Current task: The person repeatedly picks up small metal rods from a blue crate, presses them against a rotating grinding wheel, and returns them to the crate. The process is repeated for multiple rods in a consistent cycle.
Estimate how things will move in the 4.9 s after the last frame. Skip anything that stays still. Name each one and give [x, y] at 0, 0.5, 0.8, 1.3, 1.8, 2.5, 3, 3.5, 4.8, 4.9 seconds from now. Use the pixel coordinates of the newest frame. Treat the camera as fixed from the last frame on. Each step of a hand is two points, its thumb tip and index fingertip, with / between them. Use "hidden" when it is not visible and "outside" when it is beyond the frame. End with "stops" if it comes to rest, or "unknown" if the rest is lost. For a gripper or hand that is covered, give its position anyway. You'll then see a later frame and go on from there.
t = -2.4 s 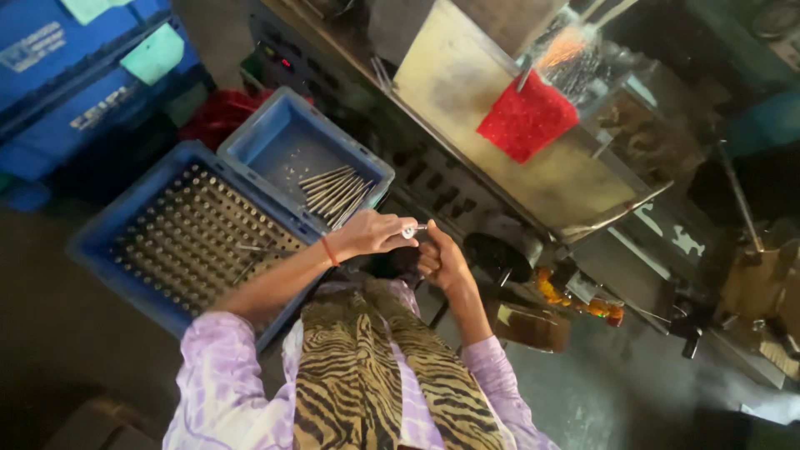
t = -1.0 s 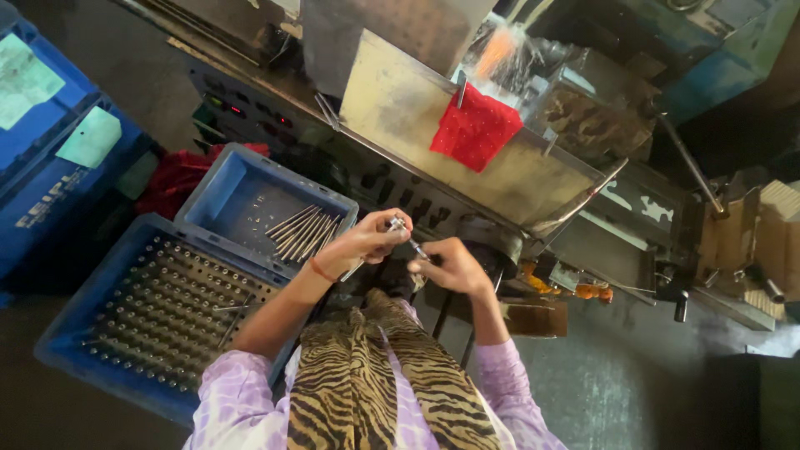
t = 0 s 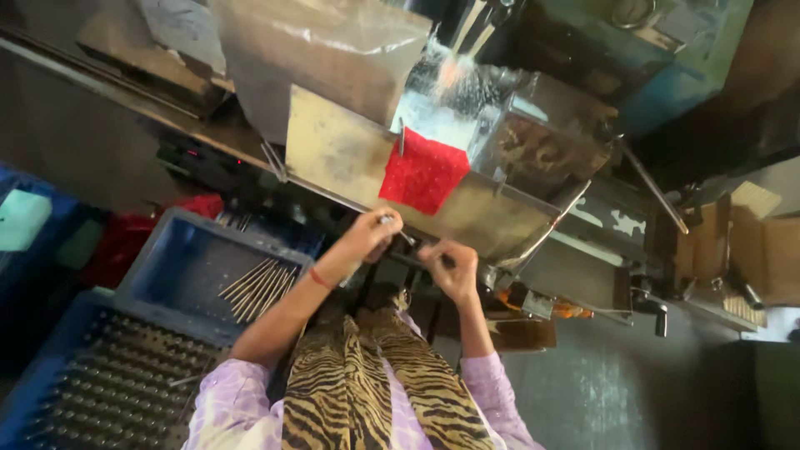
thin steel rod: [360, 256] [440, 173] [481, 110] [465, 86] [464, 86] [471, 73] [475, 60] [462, 58] [454, 55] [454, 55]
thin steel rod: hidden hidden hidden [482, 48] [471, 43] [475, 49] [486, 49] [464, 53] [399, 120] [366, 152]
metal ring clamp with screw: [394, 226] [480, 121] [493, 63] hidden hidden [464, 32] [463, 29] [444, 34] hidden hidden
metal ring clamp with screw: hidden hidden hidden [448, 30] [448, 30] [464, 28] [468, 26] [437, 34] [407, 104] [370, 142]
long metal tailstock lever: [654, 186] [654, 186] [654, 186] [649, 170] [649, 167] [651, 164] [650, 162] [650, 159] [644, 178] [644, 178]
small dark tightening key: [446, 260] [460, 198] [482, 199] hidden hidden hidden hidden hidden hidden hidden
left hand: [396, 222]/[393, 224] [485, 115]/[482, 122] [500, 52]/[489, 57] [478, 35]/[469, 29] [475, 29]/[464, 24] [485, 29]/[473, 23] [492, 31]/[474, 21] [472, 31]/[451, 23] [423, 111]/[420, 118] [388, 141]/[379, 156]
right hand: [433, 245]/[436, 252] [446, 192]/[444, 195] [473, 203]/[476, 193] [683, 179]/[682, 199] [690, 178]/[680, 197] [695, 178]/[684, 196] [693, 180]/[681, 197] [692, 179]/[681, 197] [523, 297]/[514, 308] [504, 284]/[496, 294]

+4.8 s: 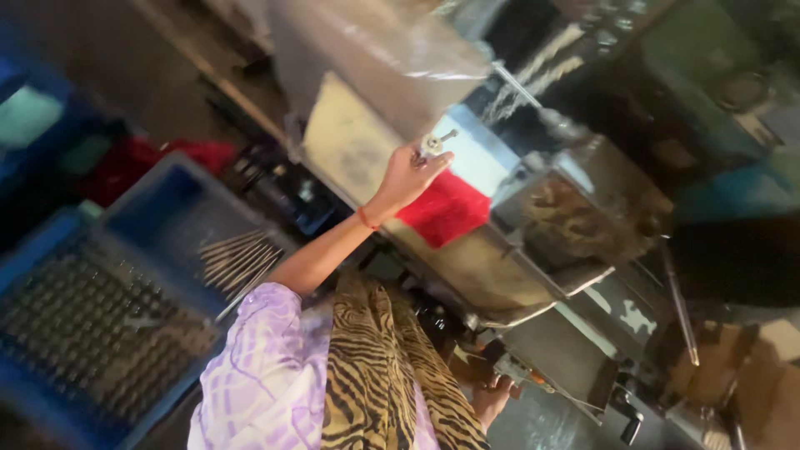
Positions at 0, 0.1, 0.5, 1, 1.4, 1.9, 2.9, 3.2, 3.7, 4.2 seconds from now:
thin steel rod: [421, 157] [375, 177] [230, 239] [141, 296] [124, 328] [128, 300] hidden hidden hidden hidden
thin steel rod: hidden hidden [119, 350] [119, 350] [119, 350] [119, 350] [105, 347] [116, 326] [114, 347] [162, 355]
metal ring clamp with screw: [434, 145] [382, 169] [234, 239] [144, 296] [136, 323] [123, 305] [248, 348] [240, 352] [165, 353] [162, 361]
left hand: [449, 157]/[445, 162] [402, 175]/[388, 185] [257, 233]/[239, 247] [160, 279]/[161, 301] [146, 319]/[127, 327] [140, 295]/[155, 295] [114, 345]/[110, 338] [96, 346]/[100, 335] [98, 360]/[93, 325] [170, 371]/[170, 350]
right hand: [495, 367]/[481, 374] [480, 346]/[468, 353] [338, 265]/[333, 275] [193, 285]/[188, 296] [179, 295]/[176, 305] [146, 308]/[154, 299] [268, 357]/[276, 348] [260, 360]/[269, 349] [195, 361]/[198, 347] [204, 358]/[197, 356]

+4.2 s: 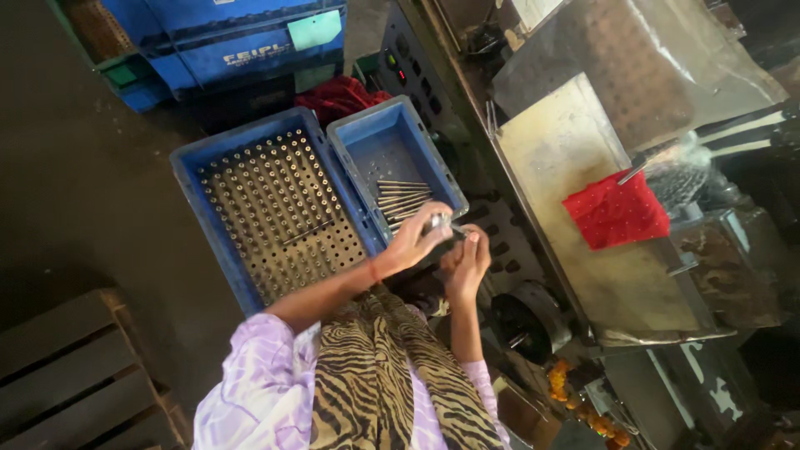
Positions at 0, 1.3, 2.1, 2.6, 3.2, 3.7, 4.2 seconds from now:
thin steel rod: [435, 224] [443, 246] [436, 275] [458, 256] [376, 222] [514, 222] [716, 191]
metal ring clamp with screw: [446, 225] [456, 244] [472, 251] [468, 259] [369, 189] [555, 188] [756, 160]
small dark tightening key: hidden hidden [510, 290] [496, 306] [525, 293] [671, 285] outside
left hand: [450, 235]/[453, 219] [475, 255]/[465, 247] [486, 258]/[478, 254] [490, 263]/[479, 261] [369, 178]/[366, 194] [550, 183]/[546, 184] [783, 167]/[767, 164]
right hand: [473, 237]/[461, 235] [474, 267]/[478, 263] [491, 293]/[504, 302] [478, 306]/[489, 312] [513, 276]/[517, 287] [662, 266]/[665, 281] outside

